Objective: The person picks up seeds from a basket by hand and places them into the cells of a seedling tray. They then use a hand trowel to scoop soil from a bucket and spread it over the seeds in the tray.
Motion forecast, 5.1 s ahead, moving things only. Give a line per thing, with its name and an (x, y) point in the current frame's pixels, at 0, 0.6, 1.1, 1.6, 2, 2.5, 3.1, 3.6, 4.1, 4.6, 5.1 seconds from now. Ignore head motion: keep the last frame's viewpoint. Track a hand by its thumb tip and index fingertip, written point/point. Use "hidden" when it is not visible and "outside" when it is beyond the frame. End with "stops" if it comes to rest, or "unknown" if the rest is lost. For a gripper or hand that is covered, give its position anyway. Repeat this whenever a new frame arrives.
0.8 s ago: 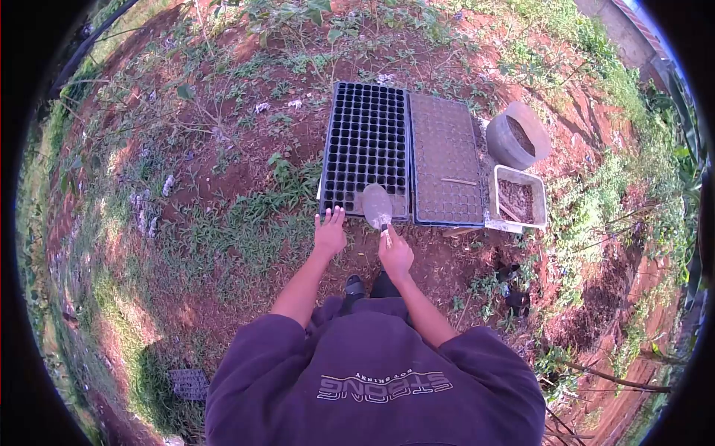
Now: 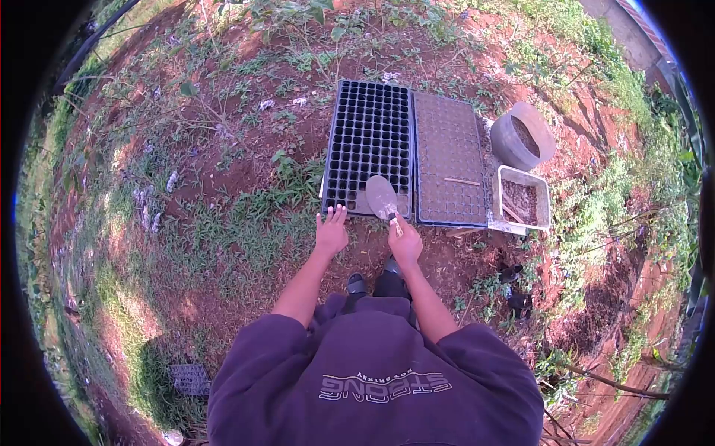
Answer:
metal hand trowel: (383, 203) (372, 210) (366, 213) (366, 215) (365, 214) (393, 202) (430, 183) (515, 145) (547, 140) (538, 144) (541, 144)
right hand: (394, 224)/(398, 215) (387, 228)/(391, 220) (385, 228)/(388, 221) (387, 224)/(391, 218) (388, 223)/(391, 219) (404, 221)/(408, 214) (445, 210)/(450, 202) (528, 174)/(530, 168) (553, 147)/(554, 145) (546, 148)/(546, 149) (549, 154)/(549, 152)

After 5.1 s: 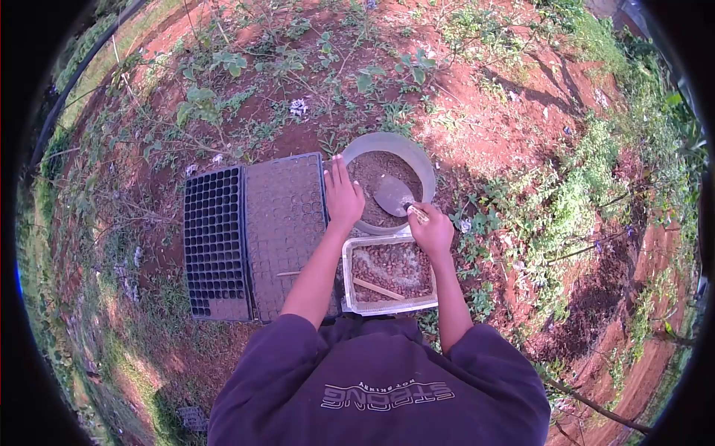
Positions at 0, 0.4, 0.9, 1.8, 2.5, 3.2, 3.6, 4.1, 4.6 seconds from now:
metal hand trowel: (398, 200) (399, 195) (399, 194) (400, 200) (371, 221) (245, 316) (224, 316) (220, 316) (230, 310)
left hand: (355, 183)/(338, 156) (353, 183)/(336, 155) (353, 183)/(337, 156) (352, 183)/(337, 154) (314, 224)/(302, 208) (226, 324)/(219, 315) (223, 322)/(211, 307) (223, 325)/(213, 308) unknown
right hand: (412, 213)/(417, 206) (411, 213)/(417, 206) (410, 212)/(415, 206) (420, 213)/(425, 207) (400, 244)/(404, 233) (265, 326)/(269, 315) (241, 331)/(242, 322) (236, 335)/(237, 327) (244, 328)/(247, 321)

